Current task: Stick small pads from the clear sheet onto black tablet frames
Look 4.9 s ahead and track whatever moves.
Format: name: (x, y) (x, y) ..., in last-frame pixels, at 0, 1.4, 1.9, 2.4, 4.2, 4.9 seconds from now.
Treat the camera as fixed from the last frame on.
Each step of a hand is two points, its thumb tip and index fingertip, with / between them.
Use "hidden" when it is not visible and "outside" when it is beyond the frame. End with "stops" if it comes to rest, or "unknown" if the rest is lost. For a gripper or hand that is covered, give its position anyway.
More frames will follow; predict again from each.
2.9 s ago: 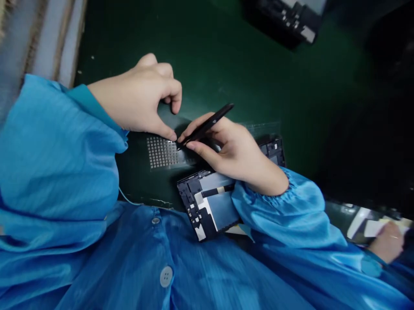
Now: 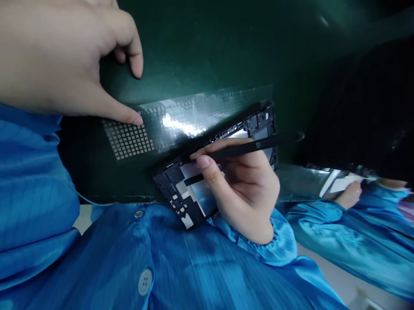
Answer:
black tweezers: (246, 148) (246, 150) (241, 147) (254, 144) (337, 98) (206, 97)
right hand: (199, 160)/(204, 153) (199, 160)/(204, 150) (197, 160)/(201, 154) (201, 162)/(205, 148) (227, 127)/(228, 121) (165, 132)/(165, 128)

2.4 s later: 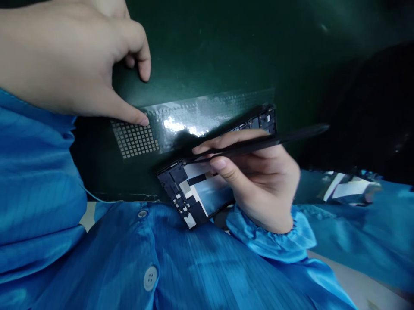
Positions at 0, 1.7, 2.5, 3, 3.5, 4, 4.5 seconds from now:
black tweezers: (256, 144) (333, 102) (211, 100) (329, 121) (252, 111) (187, 122) (337, 184)
right hand: (205, 161)/(209, 147) (230, 128)/(232, 122) (172, 132)/(172, 128) (276, 120)/(276, 118) (193, 142)/(188, 134) (162, 142)/(157, 140) (307, 177)/(303, 175)

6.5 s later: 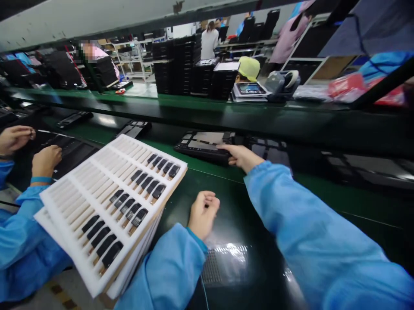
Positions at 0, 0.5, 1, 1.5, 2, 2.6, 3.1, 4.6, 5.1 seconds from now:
black tweezers: hidden hidden (234, 240) (234, 241) outside (236, 244) (251, 245) (293, 265) outside
left hand: (219, 195)/(216, 192) (305, 303)/(289, 282) (213, 248)/(211, 236) (217, 256)/(212, 236) (230, 261)/(210, 229) (225, 263)/(211, 230) (240, 265)/(215, 235) (242, 270)/(213, 231) unknown

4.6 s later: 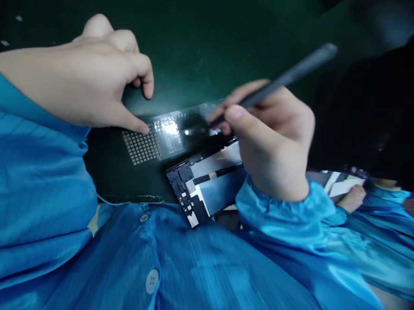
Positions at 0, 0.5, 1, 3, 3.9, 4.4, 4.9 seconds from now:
black tweezers: (272, 87) (309, 140) (245, 94) (329, 84) (368, 152) (326, 188) (295, 212)
black tablet frame: (221, 174) (221, 174) (221, 174) (221, 174) (221, 174) (223, 169) (226, 165)
right hand: (218, 113)/(221, 109) (264, 134)/(269, 130) (189, 134)/(191, 125) (223, 127)/(228, 119) (321, 150)/(322, 153) (287, 181)/(299, 180) (262, 214)/(260, 216)

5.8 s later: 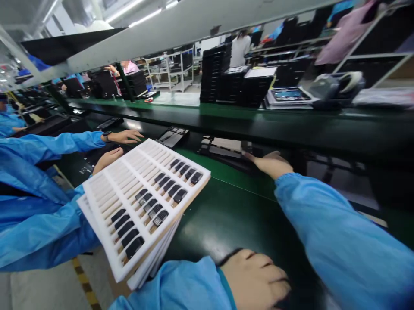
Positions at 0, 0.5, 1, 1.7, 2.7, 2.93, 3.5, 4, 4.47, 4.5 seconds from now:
black tweezers: outside (307, 262) hidden (270, 280) outside (286, 291) outside outside (275, 287) (276, 287)
black tablet frame: (337, 234) (322, 186) (322, 186) (322, 186) hidden hidden hidden hidden hidden hidden
black tablet frame: (225, 149) (261, 195) outside outside stops
left hand: outside/(299, 307) (267, 207)/(256, 198) outside (241, 274)/(243, 250) (276, 298)/(239, 244) (241, 278)/(240, 244) (258, 292)/(242, 245) (256, 289)/(235, 239) (266, 300)/(241, 243) (265, 300)/(242, 243)
right hand: (257, 136)/(258, 141) (279, 230)/(298, 251) unknown

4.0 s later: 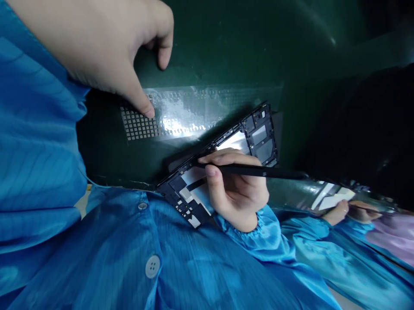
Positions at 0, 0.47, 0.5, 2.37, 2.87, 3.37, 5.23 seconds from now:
black tweezers: (251, 171) (194, 84) (195, 84) (197, 87) (336, 116) (337, 120) (346, 216)
black tablet frame: (219, 168) (219, 168) (219, 168) (219, 168) (219, 168) (219, 168) (264, 169)
left hand: (164, 108)/(147, 60) (175, 118)/(155, 61) (175, 118)/(156, 61) unknown
right hand: (205, 170)/(212, 162) (158, 118)/(163, 109) (156, 116)/(161, 106) (159, 122)/(159, 114) (279, 114)/(280, 113) (261, 119)/(261, 116) (299, 200)/(298, 204)

